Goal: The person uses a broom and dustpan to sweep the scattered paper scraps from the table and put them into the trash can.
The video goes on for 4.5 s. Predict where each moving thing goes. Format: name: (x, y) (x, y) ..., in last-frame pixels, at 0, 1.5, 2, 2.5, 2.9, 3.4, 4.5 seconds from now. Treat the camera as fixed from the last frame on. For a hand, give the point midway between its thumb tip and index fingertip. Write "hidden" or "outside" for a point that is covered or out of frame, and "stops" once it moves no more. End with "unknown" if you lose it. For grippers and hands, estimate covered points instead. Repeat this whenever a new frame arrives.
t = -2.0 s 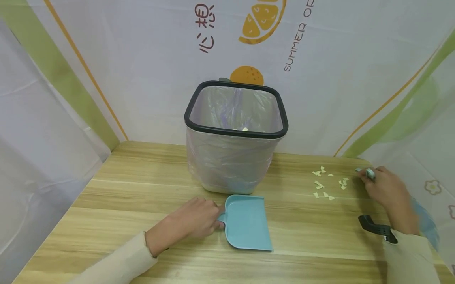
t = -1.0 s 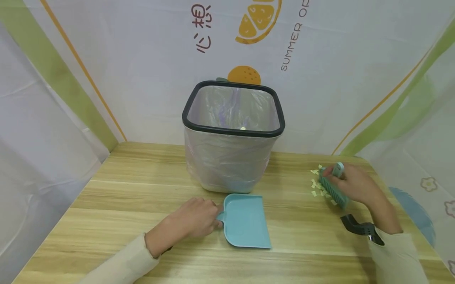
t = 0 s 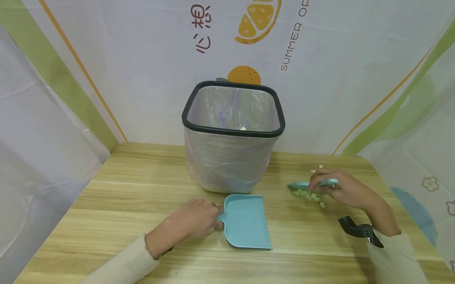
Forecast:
light blue hand broom: (309, 187) (303, 191) (289, 202) (316, 197) (312, 204) (303, 206) (275, 212)
bunch of pale yellow paper scraps: (309, 196) (289, 204) (287, 207) (289, 213) (289, 212) (280, 213) (266, 220)
right hand: (309, 192) (295, 190) (291, 208) (303, 196) (300, 195) (293, 197) (266, 202)

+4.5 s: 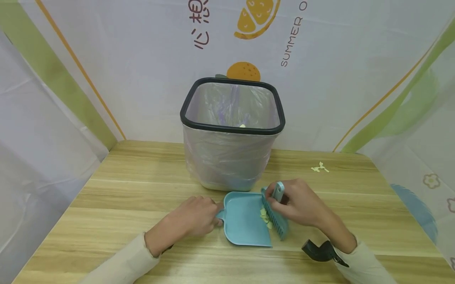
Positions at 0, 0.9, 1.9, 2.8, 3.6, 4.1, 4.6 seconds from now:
light blue dustpan: (245, 219) (245, 219) (247, 220) (251, 218) (259, 209) (266, 198) (274, 159)
light blue hand broom: (274, 210) (271, 212) (285, 202) (284, 202) (289, 196) (295, 180) (282, 208)
bunch of pale yellow paper scraps: (266, 218) (251, 216) (250, 218) (255, 216) (264, 207) (270, 194) (279, 156)
left hand: (217, 218) (218, 217) (219, 216) (219, 218) (221, 209) (220, 195) (222, 158)
right hand: (266, 200) (264, 198) (278, 188) (278, 188) (278, 187) (281, 190) (274, 180)

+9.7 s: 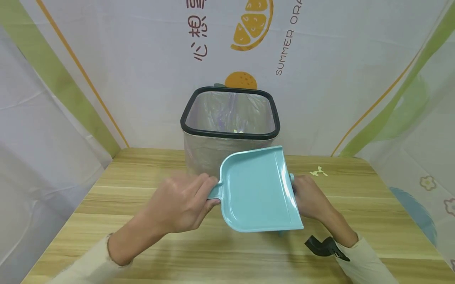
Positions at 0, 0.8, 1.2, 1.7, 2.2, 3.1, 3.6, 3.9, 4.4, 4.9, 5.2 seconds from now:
light blue dustpan: (257, 190) (250, 224) (248, 229) (246, 230) stops
light blue hand broom: (282, 205) (282, 205) (281, 205) (281, 205) (282, 205) (335, 165) (326, 165) (318, 171) (305, 185) (291, 203) (289, 209)
bunch of pale yellow paper scraps: (318, 172) (318, 172) (318, 172) (318, 172) (318, 172) (318, 172) (314, 172) (308, 175) (294, 190) (282, 210) (277, 222)
left hand: (212, 192) (216, 222) (217, 226) stops

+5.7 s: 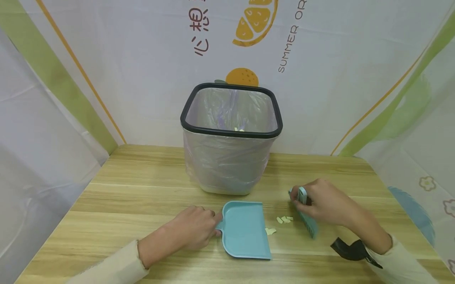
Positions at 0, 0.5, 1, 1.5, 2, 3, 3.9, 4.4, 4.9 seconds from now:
light blue hand broom: (304, 211) (283, 218) (260, 221) (263, 218) (265, 203) (261, 200) (262, 215) (283, 206) (288, 208)
bunch of pale yellow paper scraps: (280, 223) (271, 226) (249, 224) (247, 223) (242, 224) (242, 221) (241, 222) (240, 223) (242, 219)
right hand: (290, 203) (271, 211) (250, 211) (251, 209) (256, 201) (255, 206) (250, 211) (274, 195) (278, 195)

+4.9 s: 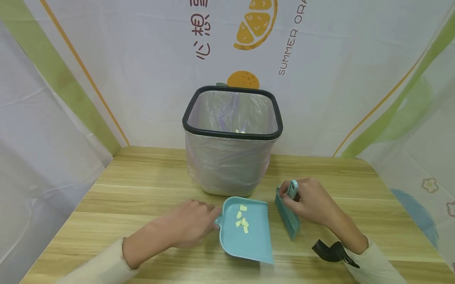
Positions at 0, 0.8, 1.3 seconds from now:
light blue dustpan: (245, 230) (268, 197) hidden
bunch of pale yellow paper scraps: (242, 219) (261, 185) hidden
left hand: (213, 224) (220, 189) unknown

